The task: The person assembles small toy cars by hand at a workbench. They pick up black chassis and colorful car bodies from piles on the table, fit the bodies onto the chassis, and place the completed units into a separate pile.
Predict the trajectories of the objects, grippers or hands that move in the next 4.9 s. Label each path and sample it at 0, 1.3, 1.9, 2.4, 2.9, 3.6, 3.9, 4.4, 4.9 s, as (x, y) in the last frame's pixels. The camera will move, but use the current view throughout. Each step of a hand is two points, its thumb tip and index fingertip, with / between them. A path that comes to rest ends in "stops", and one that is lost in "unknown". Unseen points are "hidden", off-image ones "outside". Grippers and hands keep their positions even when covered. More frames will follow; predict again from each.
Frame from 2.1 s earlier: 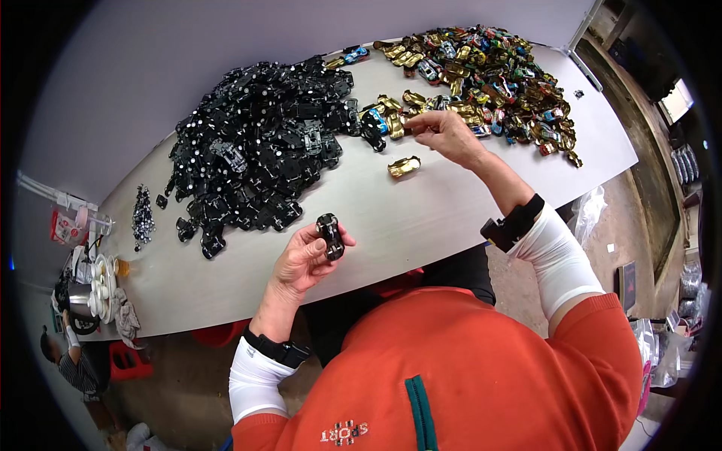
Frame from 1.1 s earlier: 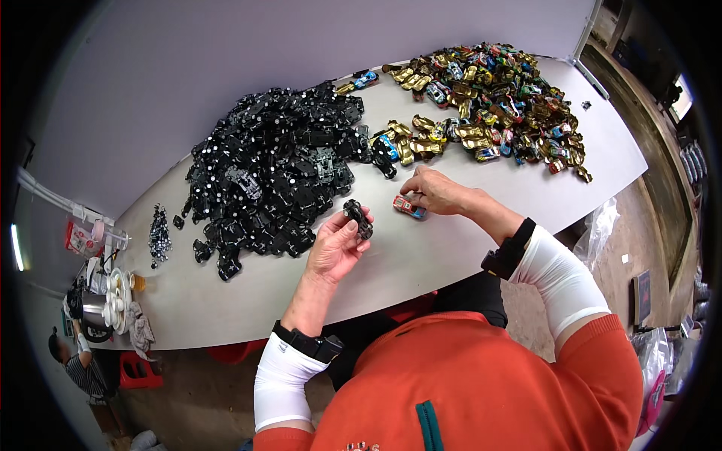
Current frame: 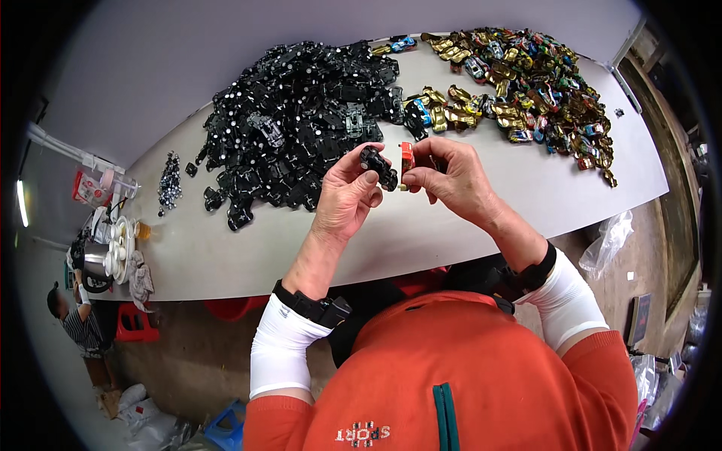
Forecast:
black toy car chassis: (379, 168) (393, 179) (395, 188) (365, 171) (361, 170) (371, 170) (363, 166) (384, 190) (382, 189)
red and gold car body: (406, 161) (397, 171) (391, 166) hidden hidden hidden hidden hidden hidden
small black-handled tool: hidden hidden hidden hidden hidden (410, 193) (404, 203) (426, 200) hidden
left hand: (376, 171)/(379, 144) (400, 192)/(402, 157) (404, 178)/(395, 162) (359, 159)/(358, 162) (354, 160)/(354, 161) (374, 161)/(370, 160) (362, 152)/(367, 149) (390, 193)/(397, 191) (386, 188)/(390, 188)
right hand: (407, 174)/(408, 164) (407, 190)/(401, 165) (409, 186)/(397, 147) (404, 157)/(408, 157) (391, 180)/(388, 190) (395, 181)/(397, 195) (391, 190)/(386, 194) (412, 192)/(407, 195) (402, 186)/(401, 191)

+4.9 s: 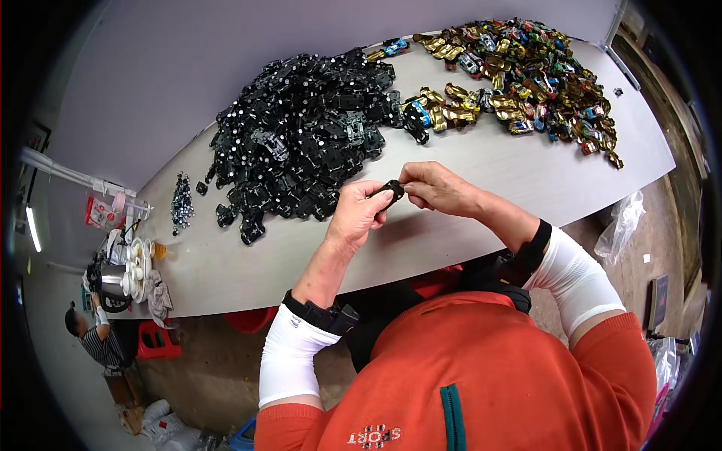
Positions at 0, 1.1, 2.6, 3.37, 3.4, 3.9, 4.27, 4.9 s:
black toy car chassis: (387, 194) (423, 286) hidden hidden hidden hidden hidden hidden
black toy car chassis: hidden hidden (396, 198) (395, 206) (396, 205) (384, 209) (396, 220) (362, 197)
green and red car body: hidden hidden hidden (463, 172) (464, 172) (461, 173) (410, 203) (394, 180)
left hand: (391, 192)/(395, 192) (432, 290)/(427, 274) (386, 188)/(395, 181) (384, 198)/(400, 187) (384, 198)/(399, 186) (372, 197)/(395, 192) (380, 193)/(402, 203) (351, 199)/(357, 181)
right hand: (406, 189)/(406, 194) (420, 178)/(424, 173) (461, 122)/(461, 117) (464, 154)/(466, 153) (463, 152)/(466, 152) (464, 180)/(458, 165) (420, 213)/(408, 201) (395, 191)/(388, 177)

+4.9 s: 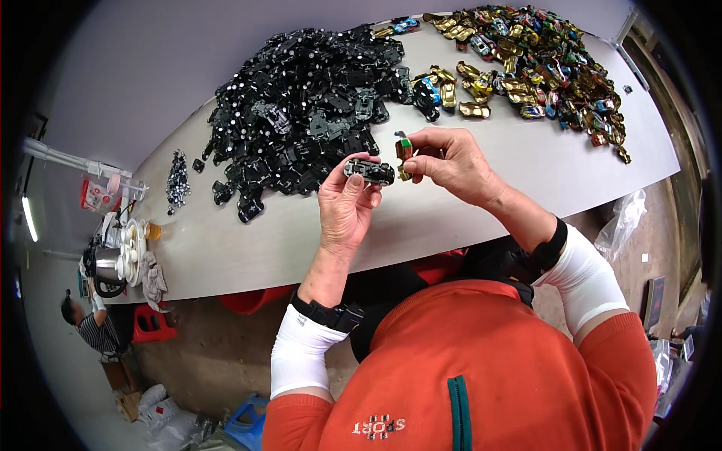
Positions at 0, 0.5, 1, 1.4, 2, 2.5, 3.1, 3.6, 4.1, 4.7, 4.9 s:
black toy car chassis: (369, 171) (378, 170) (377, 174) (383, 178) (396, 179) (393, 158) (375, 164) (381, 171) (378, 162) stops
green and red car body: (404, 154) (399, 157) (381, 168) (384, 172) (399, 172) (394, 150) hidden hidden hidden hidden hidden
left hand: (358, 173)/(364, 155) (372, 173)/(376, 155) (383, 183)/(384, 159) (395, 184)/(396, 159) (395, 183)/(390, 157) (389, 167)/(385, 145) (367, 158)/(368, 153) (377, 167)/(377, 160) (373, 155)/(372, 152) (371, 155)/(369, 152) (373, 153)/(366, 148)
right hand: (405, 166)/(398, 151) (404, 170)/(399, 159) (399, 186)/(378, 154) (408, 178)/(377, 159) (416, 191)/(408, 164) (411, 165)/(414, 148) (424, 157)/(418, 162) (415, 172)/(404, 172) (411, 162)/(399, 164) (412, 153)/(401, 151) (394, 165)/(386, 168)

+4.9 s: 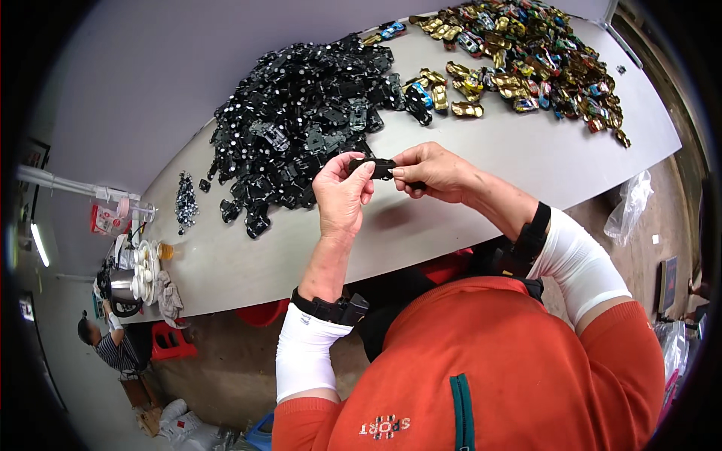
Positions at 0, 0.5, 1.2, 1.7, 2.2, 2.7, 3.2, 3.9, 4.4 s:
black toy car chassis: (373, 169) (381, 193) (389, 198) (386, 196) (389, 199) hidden hidden hidden hidden
black toy car chassis: (419, 110) (419, 110) (419, 110) (419, 110) (419, 110) (419, 110) (419, 110) (406, 142) (390, 166)
blue, yellow and gold car body: (467, 109) (467, 109) (467, 109) (467, 109) (467, 109) (467, 109) (464, 109) (472, 143) (458, 160)
small black-handled tool: (413, 184) (418, 187) (425, 192) hidden hidden hidden hidden hidden hidden
left hand: (370, 162)/(364, 158) (382, 184)/(391, 185) (392, 193)/(399, 194) (389, 190)/(394, 195) (391, 192)/(395, 200) (417, 254)/(426, 262) (415, 149)/(409, 146) (405, 151)/(395, 141) (399, 171)/(387, 159)
right hand: (393, 173)/(385, 176) (406, 175)/(393, 176) (403, 186)/(405, 190) (399, 187)/(396, 190) (401, 186)/(399, 192) (495, 125)/(497, 117) (474, 114)/(472, 115) (476, 128)/(473, 128) (428, 107)/(416, 93)

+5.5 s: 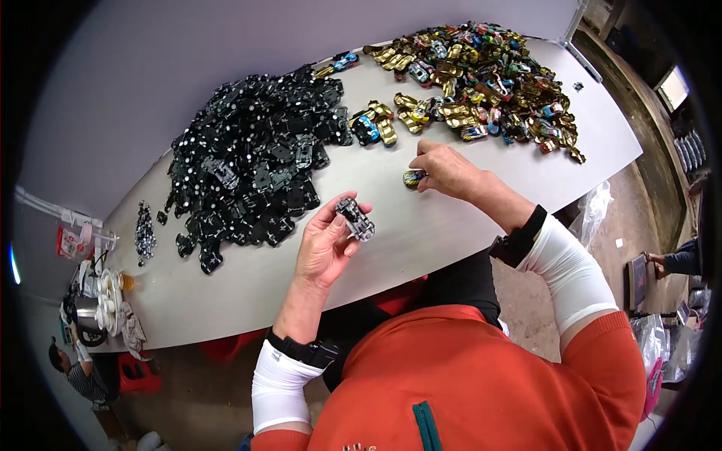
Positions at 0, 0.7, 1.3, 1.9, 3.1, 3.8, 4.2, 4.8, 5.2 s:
black toy car chassis: (355, 219) (340, 204) (344, 205) (340, 216) (334, 215) (331, 207) (329, 214) (303, 215) (345, 227)
blue, yellow and gold car body: (415, 178) (370, 190) (359, 196) (350, 203) hidden hidden hidden hidden hidden
small black-handled tool: hidden hidden hidden hidden hidden (385, 199) (378, 168) (363, 103) (372, 147)
left hand: (342, 214)/(352, 194) (332, 203)/(335, 181) (354, 213)/(348, 183) (353, 221)/(345, 186) (329, 205)/(332, 204) (330, 199)/(331, 200) (343, 204)/(338, 204) (304, 196)/(313, 198) (349, 220)/(358, 216)
right hand: (422, 184)/(421, 174) (370, 200)/(372, 189) (366, 214)/(367, 192) (359, 225)/(356, 204) (362, 212)/(354, 215) (367, 188)/(360, 196) (362, 207)/(366, 220) (346, 71)/(327, 82) (365, 211)/(359, 217)

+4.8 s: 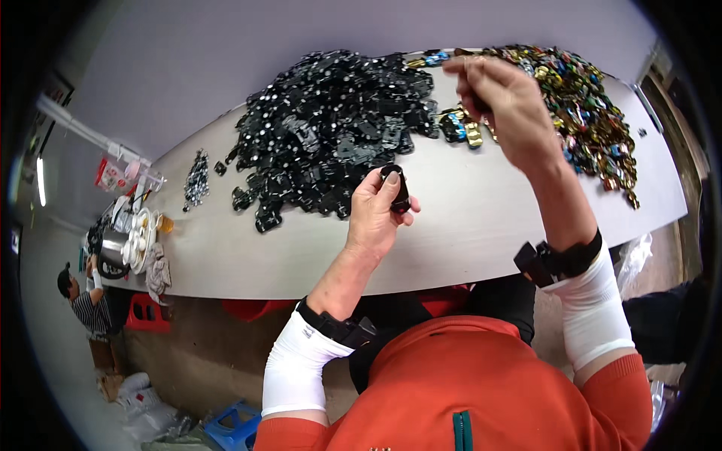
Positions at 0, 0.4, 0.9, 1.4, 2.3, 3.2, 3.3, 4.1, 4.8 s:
black toy car chassis: (396, 188) (427, 211) (430, 215) (426, 224) hidden hidden hidden hidden hidden
black toy car chassis: hidden hidden hidden hidden hidden (398, 182) (400, 189) (416, 207) (431, 194)
blue metallic car body: hidden hidden hidden hidden hidden (480, 148) (477, 158) (464, 176) (486, 195)
small black-handled tool: (478, 99) (475, 142) (469, 188) (462, 224) (453, 46) hidden hidden hidden hidden
left hand: (394, 173)/(401, 178) (432, 207)/(439, 206) (433, 214)/(442, 212) (431, 215)/(436, 221) (434, 325)/(436, 303) (389, 180)/(395, 158) (389, 184)/(402, 165) (407, 205)/(415, 190) (422, 195)/(427, 173)
right hand: (470, 65)/(448, 71) (450, 202)/(443, 206) (448, 211)/(447, 214) (448, 211)/(445, 216) (424, 81)/(412, 6) (487, 146)/(489, 142) (491, 158)/(492, 152) (472, 177)/(468, 158) (492, 203)/(493, 190)

